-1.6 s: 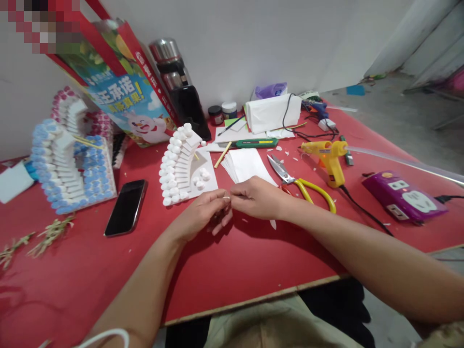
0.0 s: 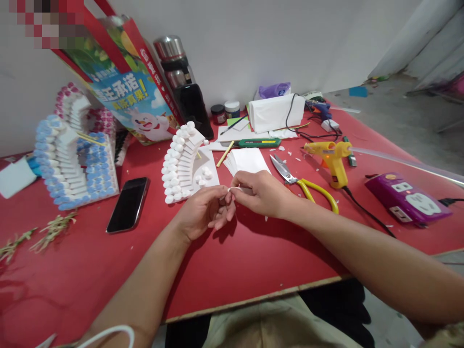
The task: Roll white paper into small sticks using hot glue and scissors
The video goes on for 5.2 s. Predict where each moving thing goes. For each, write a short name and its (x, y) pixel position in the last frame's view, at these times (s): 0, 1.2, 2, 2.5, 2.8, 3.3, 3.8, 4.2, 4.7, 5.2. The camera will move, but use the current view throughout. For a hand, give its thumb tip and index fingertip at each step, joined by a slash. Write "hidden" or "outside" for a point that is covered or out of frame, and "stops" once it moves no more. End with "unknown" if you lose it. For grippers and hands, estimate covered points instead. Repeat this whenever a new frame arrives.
white tissue paper strip: (233, 189) (249, 222) (238, 218) (248, 205) (250, 206) (251, 205) (257, 211) (256, 208) (250, 216) (253, 214)
left hand: (229, 190)/(228, 203) (221, 197)/(228, 189) (230, 187)/(238, 184) (226, 184)/(233, 184) (227, 186)/(236, 183) (226, 187)/(235, 186) (231, 188)/(235, 194) (229, 188)/(233, 192) (230, 191)/(232, 192) (231, 191)/(237, 189)
right hand: (235, 192)/(238, 196) (231, 188)/(238, 194) (228, 185)/(238, 193) (230, 178)/(229, 184) (230, 184)/(232, 187) (229, 187)/(235, 188) (234, 190)/(241, 190) stops

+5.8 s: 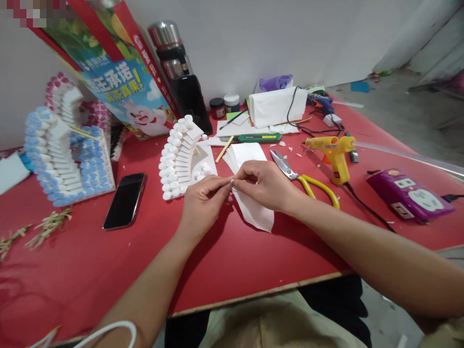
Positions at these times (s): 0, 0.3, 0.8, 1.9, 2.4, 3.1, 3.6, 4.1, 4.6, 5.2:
white tissue paper strip: (253, 210) (260, 203) (260, 201) (247, 193) (250, 207) (248, 214) (246, 213) (251, 204) (252, 195) (235, 182)
left hand: (232, 185)/(240, 184) (230, 184)/(235, 183) (228, 183)/(235, 183) (228, 182)/(231, 182) (228, 183)/(230, 180) (227, 188)/(237, 175) (232, 186)/(233, 183) (229, 184)/(231, 183) (228, 183)/(228, 181) (232, 184)/(233, 182)
right hand: (234, 182)/(238, 188) (236, 162)/(245, 182) (228, 181)/(231, 194) (234, 195)/(233, 196) (229, 185)/(229, 182) (229, 180)/(239, 188) (233, 187)/(235, 191) (234, 164)/(230, 188) (226, 186)/(223, 185) (238, 186)/(245, 192)

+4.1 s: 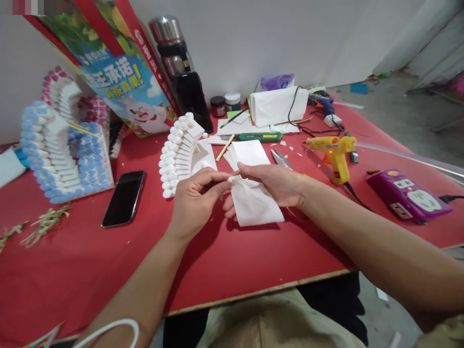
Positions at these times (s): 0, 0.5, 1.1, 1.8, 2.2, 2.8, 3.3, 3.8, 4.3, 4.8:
white tissue paper strip: (252, 202) (253, 194) (236, 181) (248, 194) (254, 206) (257, 196) (256, 195) (253, 204) (232, 180) (256, 188)
left hand: (230, 182)/(232, 182) (230, 182)/(229, 179) (233, 182)/(234, 180) (232, 180)/(237, 178) (234, 182)/(240, 179) (226, 179)/(232, 175) (227, 177)/(229, 175) (228, 185)/(236, 172) (231, 183)/(234, 178) (228, 179)/(231, 178)
right hand: (235, 162)/(231, 187) (228, 184)/(224, 183) (239, 185)/(246, 191) (238, 181)/(238, 188) (236, 181)/(237, 189) (232, 168)/(231, 178) (225, 178)/(229, 180) (226, 178)/(238, 184) (233, 184)/(235, 188) (235, 163)/(236, 180)

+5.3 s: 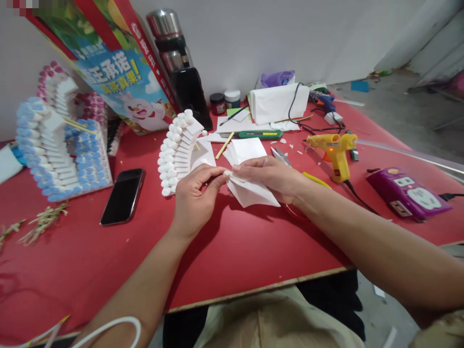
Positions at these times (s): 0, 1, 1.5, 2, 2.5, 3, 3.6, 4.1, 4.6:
white tissue paper strip: (251, 191) (258, 189) (259, 188) (256, 195) (243, 185) (232, 177) (232, 176) (231, 177) (248, 188)
right hand: (232, 168)/(235, 179) (234, 165)/(235, 176) (236, 168)/(238, 175) (226, 179)/(231, 188) (232, 177)/(238, 187) (235, 180)/(238, 187) (236, 178)/(238, 186) (237, 183)/(237, 186) (234, 169)/(238, 175)

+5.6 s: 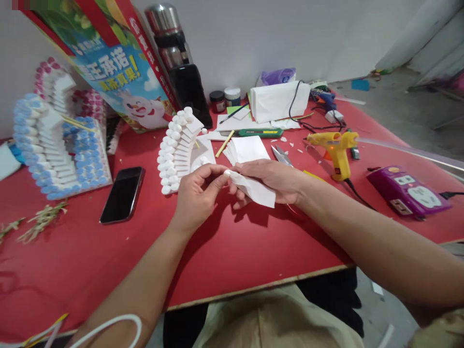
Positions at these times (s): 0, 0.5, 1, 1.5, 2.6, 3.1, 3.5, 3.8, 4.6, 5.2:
white tissue paper strip: (252, 188) (239, 175) (245, 194) (246, 190) (250, 184) (246, 183) (242, 180) (240, 176) (241, 176) (236, 182)
left hand: (230, 175)/(230, 177) (229, 174)/(227, 173) (231, 179)/(236, 174) (232, 178)/(236, 173) (229, 173)/(230, 173) (229, 173)/(228, 173) (230, 173)/(227, 176) (234, 175)/(230, 176) (230, 180)/(237, 168) (231, 177)/(233, 170)
right hand: (233, 168)/(232, 180) (227, 176)/(238, 183) (236, 176)/(239, 186) (234, 177)/(235, 184) (235, 165)/(232, 177) (234, 174)/(226, 172) (230, 178)/(234, 179) (234, 175)/(240, 183) stops

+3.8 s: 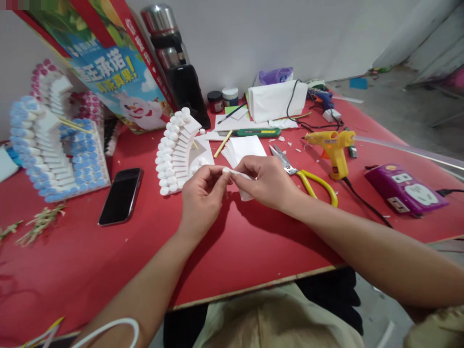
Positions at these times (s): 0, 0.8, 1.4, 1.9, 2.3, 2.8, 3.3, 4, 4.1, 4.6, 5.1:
white tissue paper strip: (238, 176) (239, 176) (234, 182) (244, 187) (240, 176) (241, 172) (233, 173) (233, 172) (232, 173) (240, 181) (235, 179)
left hand: (232, 175)/(228, 176) (228, 180)/(235, 169) (229, 177)/(231, 170) (229, 180)/(231, 168) (230, 175)/(231, 171) (230, 176)/(229, 175) (232, 176)/(229, 175) (226, 174)/(224, 173) (226, 173)/(222, 173) (229, 176)/(226, 177) (230, 175)/(227, 176)
right hand: (232, 175)/(238, 183) (235, 175)/(239, 183) (233, 174)/(237, 186) (234, 178)/(236, 185) (229, 175)/(237, 175) (231, 178)/(237, 179) (236, 181)/(234, 175) (237, 171)/(237, 180) (237, 175)/(237, 180) (225, 169)/(228, 185) (224, 178)/(228, 187)

